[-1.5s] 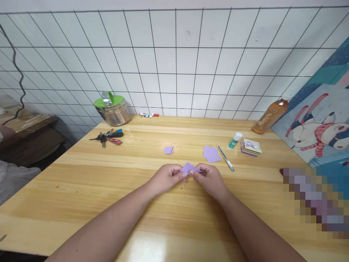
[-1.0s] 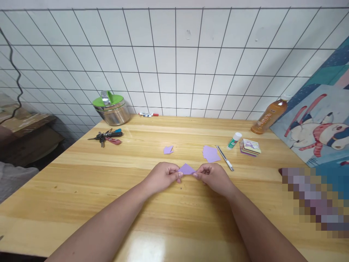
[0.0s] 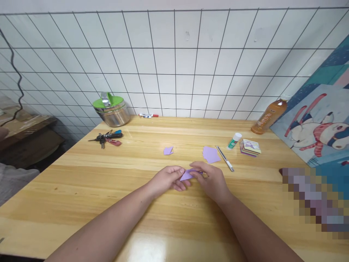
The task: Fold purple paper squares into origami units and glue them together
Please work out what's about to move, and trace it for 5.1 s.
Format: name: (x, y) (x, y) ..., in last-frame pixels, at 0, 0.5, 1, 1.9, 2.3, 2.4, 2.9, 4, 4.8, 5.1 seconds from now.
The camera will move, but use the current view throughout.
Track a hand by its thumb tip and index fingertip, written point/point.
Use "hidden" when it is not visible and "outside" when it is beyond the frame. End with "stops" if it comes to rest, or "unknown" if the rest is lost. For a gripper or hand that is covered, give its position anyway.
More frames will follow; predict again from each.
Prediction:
left hand: (187, 170)/(189, 178) (185, 166)/(184, 161) (182, 177)/(189, 178) (186, 178)/(187, 180) (187, 177)/(184, 180) (186, 177)/(183, 180) (186, 176)/(185, 178) (181, 169)/(181, 171) (186, 176)/(183, 175) (183, 170)/(183, 168)
right hand: (193, 172)/(188, 168) (192, 175)/(188, 175) (197, 178)/(193, 181) (194, 173)/(196, 175) stops

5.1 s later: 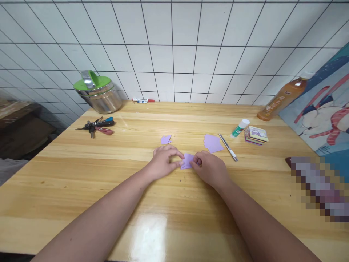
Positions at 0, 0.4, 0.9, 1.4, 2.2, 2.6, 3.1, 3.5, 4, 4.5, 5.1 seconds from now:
left hand: (181, 160)/(182, 158) (184, 163)/(185, 162) (183, 172)/(185, 166) (184, 171)/(184, 166) (185, 170)/(184, 166) (185, 168)/(184, 166) (184, 172)/(184, 166) (187, 172)/(184, 165) (185, 173)/(185, 165) (185, 173)/(184, 168) (185, 172)/(187, 171)
right hand: (193, 162)/(196, 165) (194, 162)/(196, 165) (195, 164)/(195, 166) (194, 165)/(196, 165) (193, 164)/(196, 165) (193, 164)/(196, 165) (193, 165)/(195, 165) (193, 165)/(196, 165) (193, 164)/(195, 165) (193, 165)/(195, 165) (196, 164)/(201, 152)

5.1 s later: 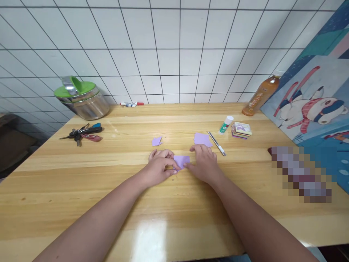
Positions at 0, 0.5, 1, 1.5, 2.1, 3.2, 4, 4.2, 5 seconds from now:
folded purple origami paper: (182, 162) (181, 162) (182, 153) (180, 156) (181, 157) (177, 156) (177, 155) (177, 155) (180, 156)
left hand: (177, 171)/(179, 170) (176, 172)/(180, 171) (176, 157)/(176, 163) (175, 157)/(174, 163) (175, 156)/(173, 163) (175, 156)/(175, 160) (177, 160)/(175, 163) stops
right hand: (187, 162)/(192, 151) (185, 163)/(185, 157) (183, 155)/(190, 151) (178, 162)/(178, 155) (179, 163)/(178, 156) (180, 161)/(179, 164) (179, 161)/(178, 162) (179, 160)/(178, 162) (176, 164)/(176, 156)

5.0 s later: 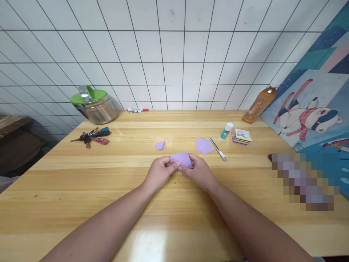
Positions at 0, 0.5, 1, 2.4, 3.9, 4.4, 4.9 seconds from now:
folded purple origami paper: (183, 159) (184, 161) (182, 160) (180, 168) (177, 169) (179, 171) (180, 171)
left hand: (181, 163)/(177, 168) (177, 159)/(176, 164) (174, 157)/(175, 162) (176, 157)/(179, 162) (174, 157)/(175, 163) (177, 161)/(179, 168) (178, 162)/(179, 169)
right hand: (179, 168)/(179, 159) (180, 170)/(180, 160) (180, 169)/(180, 159) (184, 166)/(174, 161) (187, 172)/(173, 166) (179, 166)/(177, 167) (180, 166)/(177, 168)

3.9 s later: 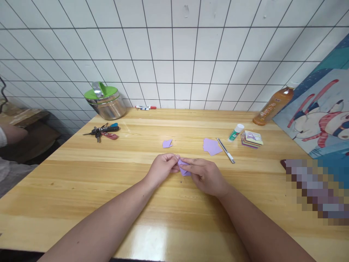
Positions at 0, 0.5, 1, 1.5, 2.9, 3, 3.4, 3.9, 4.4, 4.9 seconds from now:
folded purple origami paper: (184, 168) (186, 170) (187, 170) (187, 171) (186, 171) (187, 172) stops
left hand: (182, 156)/(182, 162) (185, 160)/(186, 167) (185, 161)/(185, 168) (185, 160)/(185, 168) (182, 158)/(182, 167) (183, 159)/(182, 168) (180, 154)/(184, 166) (186, 160)/(187, 167) (190, 169)/(186, 177) (193, 171)/(187, 180)
right hand: (194, 172)/(180, 165) (186, 165)/(183, 166) (188, 165)/(184, 167) (187, 165)/(184, 168) (191, 167)/(189, 172) (192, 167)/(189, 172) (188, 166)/(190, 170) (189, 163)/(190, 167) (193, 160)/(189, 161) (192, 160)/(192, 164)

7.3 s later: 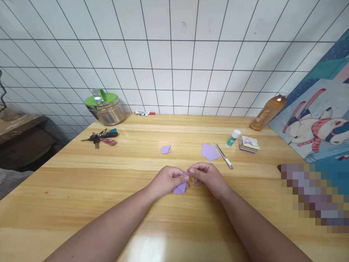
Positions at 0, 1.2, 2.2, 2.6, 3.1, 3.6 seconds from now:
folded purple origami paper: (181, 185) (181, 166) (186, 170) (190, 173) (188, 170) (187, 171)
left hand: (191, 178)/(190, 186) (185, 166)/(189, 168) (182, 170)/(184, 166) (185, 179)/(188, 176) (186, 176)/(186, 173) (183, 176)/(185, 177)
right hand: (190, 170)/(189, 172) (187, 167)/(185, 171) (191, 170)/(193, 176) (193, 169)/(197, 176) (193, 168)/(197, 175) (192, 180)/(188, 174)

